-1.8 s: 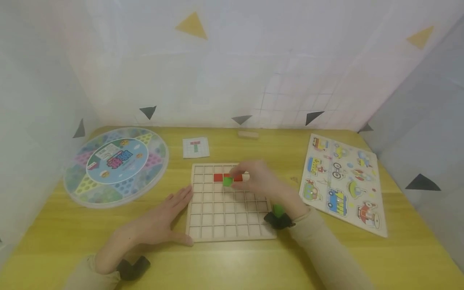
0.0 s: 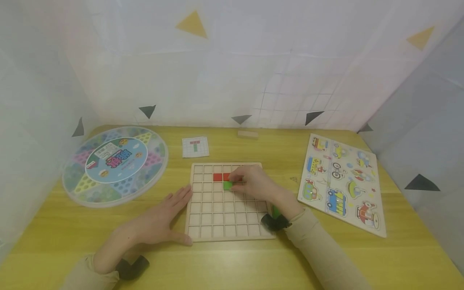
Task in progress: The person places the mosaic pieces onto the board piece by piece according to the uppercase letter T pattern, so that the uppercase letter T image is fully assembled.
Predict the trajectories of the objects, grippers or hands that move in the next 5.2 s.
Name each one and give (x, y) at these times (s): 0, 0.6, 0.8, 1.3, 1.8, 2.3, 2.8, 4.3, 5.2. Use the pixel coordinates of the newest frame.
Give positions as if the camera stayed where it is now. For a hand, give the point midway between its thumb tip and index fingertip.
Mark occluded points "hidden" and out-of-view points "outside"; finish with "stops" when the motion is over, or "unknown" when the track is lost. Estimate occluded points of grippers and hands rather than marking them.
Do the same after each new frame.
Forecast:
green square tile: (276, 210) (276, 210) (276, 210) (276, 210) (276, 210) (276, 210) (276, 210) (275, 204) (273, 197)
right hand: (234, 186) (235, 186) (235, 186) (254, 178) (282, 186) (285, 196) (282, 203) (280, 206) (279, 200)

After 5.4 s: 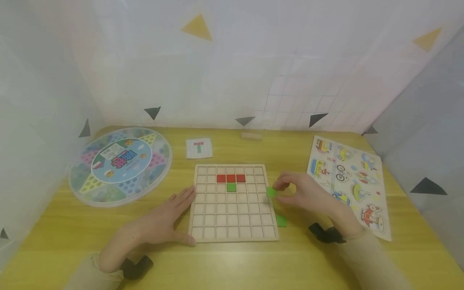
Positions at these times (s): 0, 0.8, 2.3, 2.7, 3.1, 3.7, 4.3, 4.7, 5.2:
green square tile: (272, 193) (239, 185) (230, 191) (232, 194) stops
right hand: (279, 196) (247, 188) (237, 195) (239, 197) (239, 199) (239, 199) (239, 198) (239, 198) (263, 190)

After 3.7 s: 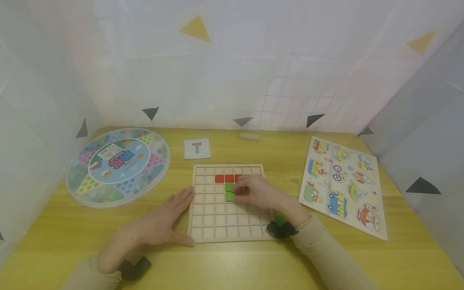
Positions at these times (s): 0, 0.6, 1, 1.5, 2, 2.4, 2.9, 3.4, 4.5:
right hand: (237, 199) (237, 198) (237, 198) (261, 190) (282, 195) (286, 203) (283, 216) stops

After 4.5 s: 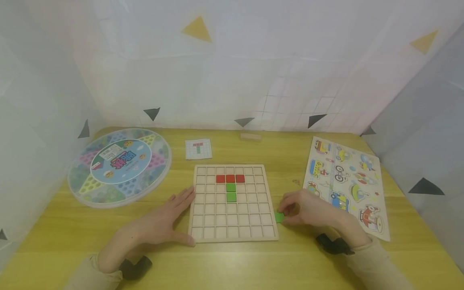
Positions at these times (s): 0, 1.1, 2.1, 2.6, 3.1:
green square tile: (279, 217) (259, 197) (232, 206) stops
right hand: (285, 218) (265, 199) (237, 209) stops

